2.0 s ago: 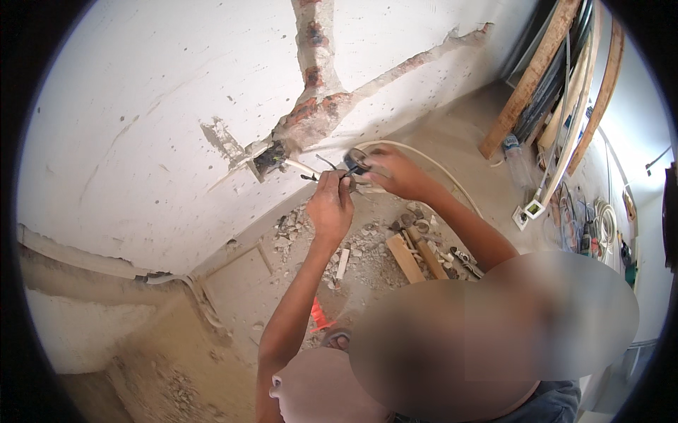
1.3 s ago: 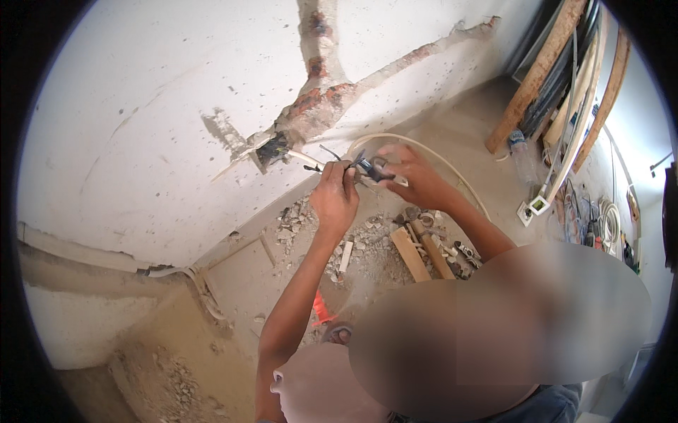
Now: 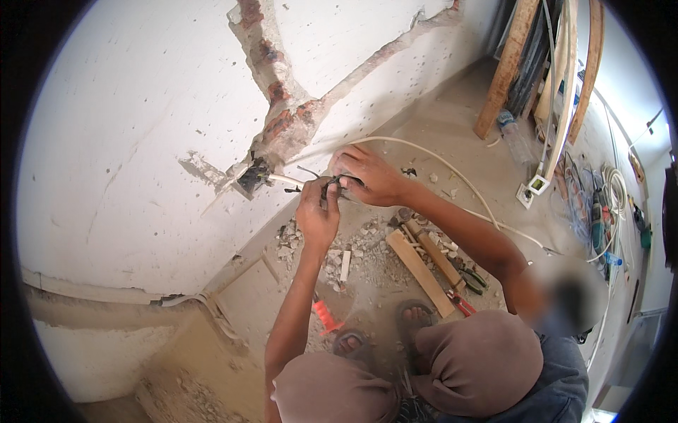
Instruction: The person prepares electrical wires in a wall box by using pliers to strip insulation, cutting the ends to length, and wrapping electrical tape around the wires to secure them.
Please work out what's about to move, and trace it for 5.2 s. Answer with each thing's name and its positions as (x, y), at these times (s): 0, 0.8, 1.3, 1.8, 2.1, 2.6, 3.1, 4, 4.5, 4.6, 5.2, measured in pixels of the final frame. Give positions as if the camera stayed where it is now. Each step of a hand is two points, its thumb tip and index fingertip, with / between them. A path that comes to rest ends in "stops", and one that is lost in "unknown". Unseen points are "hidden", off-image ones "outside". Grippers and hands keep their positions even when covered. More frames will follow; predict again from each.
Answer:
black electrical tape roll: (347, 180) (358, 184) (362, 190) (316, 167) (340, 164) (320, 165) (322, 159) (318, 165) (341, 176) (337, 181) (330, 159)
right hand: (346, 181)/(340, 172) (352, 201)/(339, 180) (355, 209)/(362, 195) (338, 167)/(326, 163) (358, 181)/(351, 171) (323, 153)/(334, 162) (348, 166)/(331, 162) (336, 168)/(333, 166) (356, 187)/(353, 176) (348, 191)/(346, 181) (356, 172)/(351, 163)

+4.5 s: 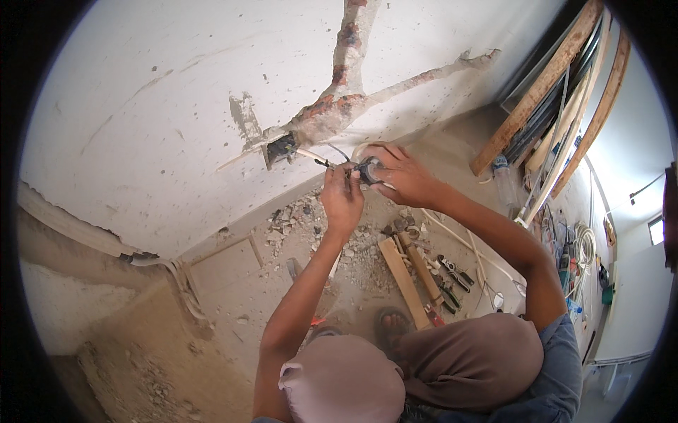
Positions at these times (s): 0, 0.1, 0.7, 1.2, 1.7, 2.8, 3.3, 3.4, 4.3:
black electrical tape roll: (370, 170) (366, 173) (358, 152) (360, 174) (342, 155) (371, 169) (355, 223) (337, 312) (394, 292)
round junction box with wires: (354, 176) (353, 176) (354, 176) (353, 176) (350, 175) (353, 171) (342, 170) (344, 167) (338, 177)
left hand: (354, 172)/(351, 167) (352, 174)/(349, 166) (349, 175)/(347, 168) (345, 180)/(347, 169) (351, 181)/(339, 179) (352, 165)/(346, 156) (345, 158)/(341, 159) (345, 156)/(338, 159) (324, 157)/(334, 164)
right hand: (375, 185)/(375, 174) (368, 186)/(368, 177) (375, 172)/(372, 163) (356, 176)/(354, 175) (363, 162)/(348, 156) (361, 183)/(368, 167) (337, 223)/(338, 213) (331, 267)/(329, 255) (351, 179)/(353, 177)

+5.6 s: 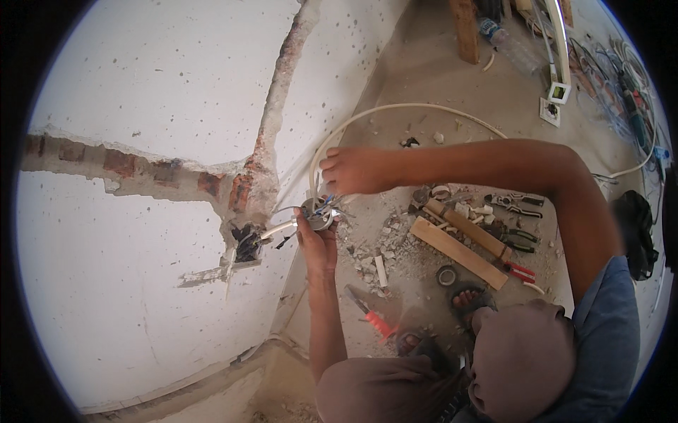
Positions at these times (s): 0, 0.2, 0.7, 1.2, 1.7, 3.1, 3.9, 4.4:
round junction box with wires: (317, 214) (318, 214) (317, 214) (320, 222) (322, 231) stops
left hand: (294, 210)/(312, 200) (295, 209)/(313, 199) (296, 210)/(314, 196) (297, 220)/(312, 205) (303, 224)/(320, 212) (303, 220)/(321, 207) (305, 219)/(323, 208) (297, 224)/(320, 203)
right hand: (345, 188)/(344, 184) (353, 180)/(352, 176) (317, 173)/(317, 165) (316, 205)/(315, 199) (322, 193)/(320, 184) (360, 219)/(363, 215) (360, 218)/(364, 215) (329, 234)/(323, 225)

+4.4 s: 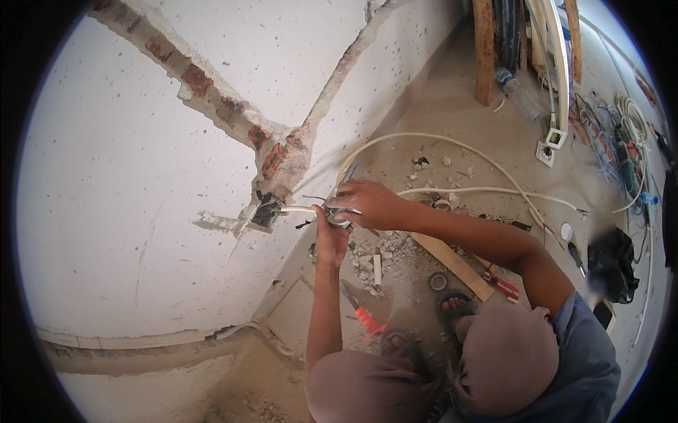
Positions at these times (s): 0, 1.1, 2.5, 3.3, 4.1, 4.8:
left hand: (313, 206)/(336, 194) (331, 212)/(333, 207) (329, 211)/(337, 200) (336, 207)/(340, 198) (331, 205)/(342, 193) (338, 205)/(344, 198)
right hand: (345, 216)/(340, 208) (355, 201)/(346, 199) (339, 202)/(343, 199) (343, 211)/(345, 203) (354, 196)/(353, 188) (358, 217)/(358, 212)

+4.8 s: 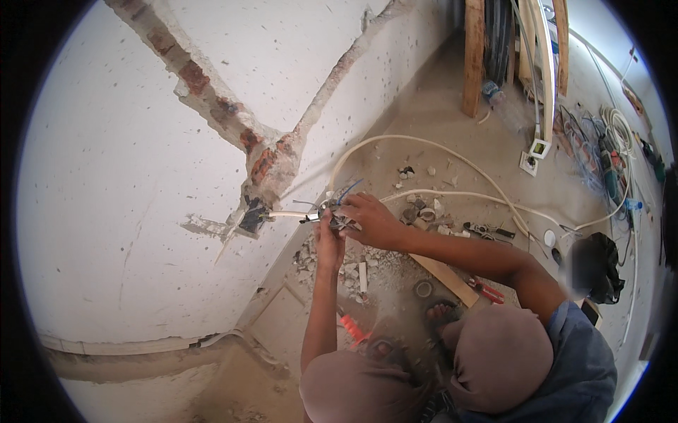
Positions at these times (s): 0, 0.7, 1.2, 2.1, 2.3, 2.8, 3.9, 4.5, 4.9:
left hand: (324, 213)/(330, 206) (324, 212)/(320, 206) (325, 213)/(321, 204) (328, 220)/(323, 214) (328, 221)/(322, 215) (327, 223)/(321, 219) (332, 214)/(319, 203) (333, 211)/(319, 202) (331, 216)/(315, 207)
right hand: (345, 225)/(345, 220) (350, 213)/(348, 202) (340, 222)/(337, 205) (342, 226)/(348, 217) (340, 223)/(349, 214) (339, 224)/(345, 226) (369, 209)/(370, 202) (363, 203)/(367, 200) (313, 204)/(316, 195)

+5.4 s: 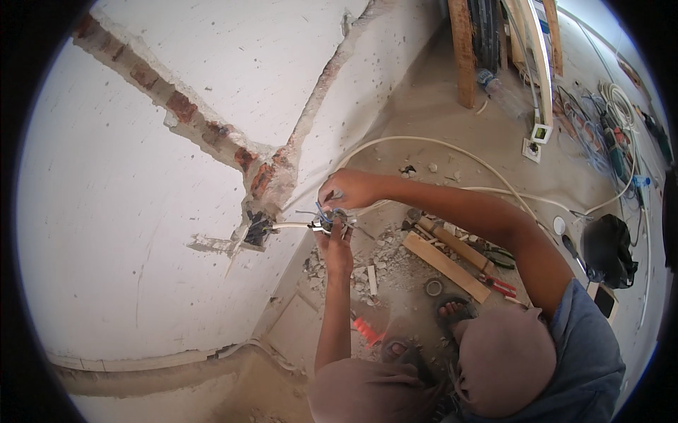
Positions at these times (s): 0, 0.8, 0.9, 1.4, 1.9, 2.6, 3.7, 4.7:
right hand: (326, 211)/(325, 207) (317, 205)/(306, 202) (314, 208)/(304, 205) (323, 214)/(320, 209) (332, 207)/(327, 203) (360, 190)/(357, 186) (326, 203)/(314, 199) (330, 219)/(323, 213)

